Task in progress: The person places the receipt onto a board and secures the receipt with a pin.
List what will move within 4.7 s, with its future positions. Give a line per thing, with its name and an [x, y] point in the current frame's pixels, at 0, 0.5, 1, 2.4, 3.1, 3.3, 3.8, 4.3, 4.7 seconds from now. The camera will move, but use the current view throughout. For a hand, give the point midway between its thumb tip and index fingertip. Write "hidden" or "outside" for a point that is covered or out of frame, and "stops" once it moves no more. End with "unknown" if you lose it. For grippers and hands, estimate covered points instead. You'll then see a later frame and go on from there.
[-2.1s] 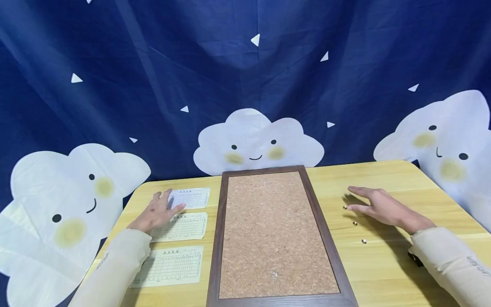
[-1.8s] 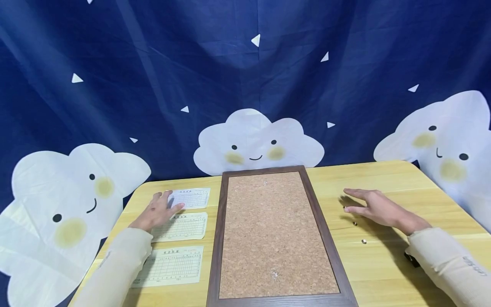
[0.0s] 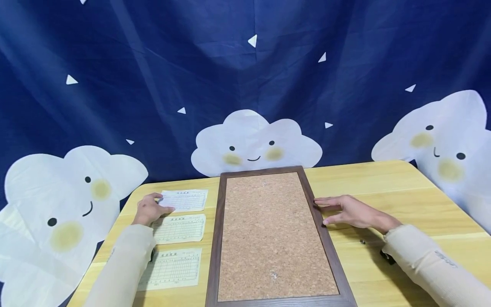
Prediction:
white paper receipt: [183, 200] [181, 198] [175, 197] [187, 188] [195, 182] [196, 181] [200, 179] [202, 179] [204, 178]
left hand: [163, 204] [159, 205] [155, 201] [166, 189] [173, 184] [175, 183] [179, 183] stops
right hand: [318, 213] [316, 215] [316, 215] [317, 215] [317, 215] [317, 214] [312, 203] [298, 196] [292, 191]

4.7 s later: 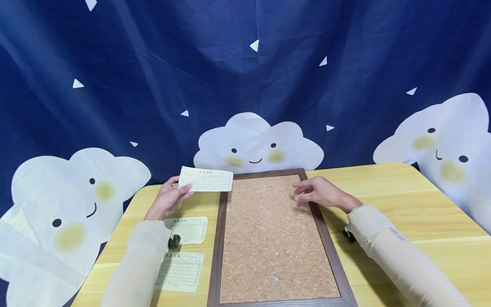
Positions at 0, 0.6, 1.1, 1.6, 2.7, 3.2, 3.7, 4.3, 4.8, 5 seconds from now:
white paper receipt: [206, 180] [209, 176] [212, 175] [215, 174] [224, 173] [229, 172] [235, 172] [240, 172] [245, 170] [248, 170]
left hand: [185, 182] [188, 179] [191, 178] [194, 177] [203, 176] [209, 175] [215, 175] [220, 174] [220, 171] [223, 171]
right hand: [294, 193] [284, 188] [280, 184] [276, 180] [263, 175] [260, 173] [259, 172] [261, 172] [266, 169] [269, 169]

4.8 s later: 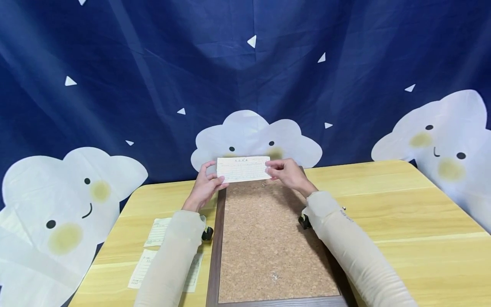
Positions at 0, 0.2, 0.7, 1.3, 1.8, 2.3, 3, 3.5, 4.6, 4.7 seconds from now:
white paper receipt: [243, 169] [246, 169] [251, 169] [254, 169] [256, 170] [257, 171] [258, 173] [259, 175] [262, 181] [263, 182]
left hand: [217, 170] [220, 170] [225, 172] [228, 172] [232, 173] [233, 174] [237, 177] [238, 179] [241, 185] [241, 185]
right hand: [265, 167] [267, 167] [271, 167] [274, 167] [277, 168] [278, 169] [279, 171] [280, 172] [283, 179] [282, 179]

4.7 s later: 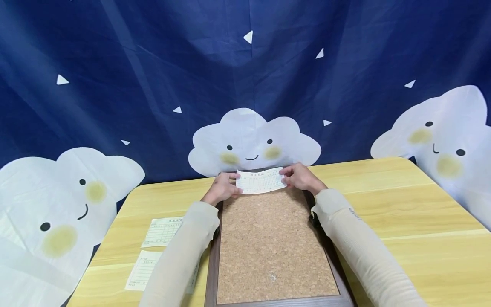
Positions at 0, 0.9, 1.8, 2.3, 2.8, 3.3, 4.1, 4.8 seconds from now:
right hand: [280, 178] [281, 183] [282, 184] [283, 184] [283, 185] [283, 184] [286, 184] [295, 180]

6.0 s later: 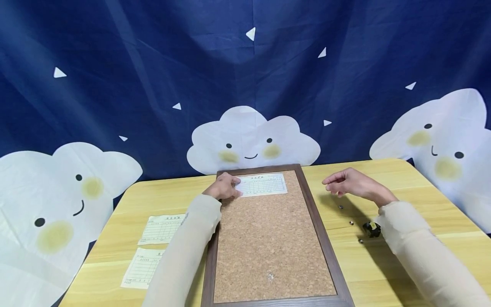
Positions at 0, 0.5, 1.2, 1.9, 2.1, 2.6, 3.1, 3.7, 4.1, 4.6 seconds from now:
small metal thumbtack: [341, 206] [341, 206] [341, 206] [341, 206] [341, 206] [339, 205] [338, 202] [336, 192] [333, 191] [329, 188]
right hand: [325, 187] [335, 192] [341, 201] [342, 207] [342, 209] [340, 209] [339, 205] [337, 193] [334, 191] [330, 187]

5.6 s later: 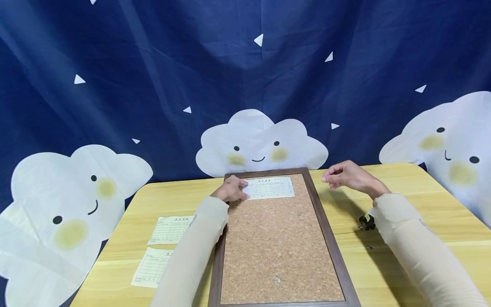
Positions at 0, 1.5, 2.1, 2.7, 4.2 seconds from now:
small metal thumbtack: [324, 178] [309, 174] [301, 173] [293, 173] [278, 172]
right hand: [323, 181] [309, 175] [301, 174] [294, 174] [277, 172]

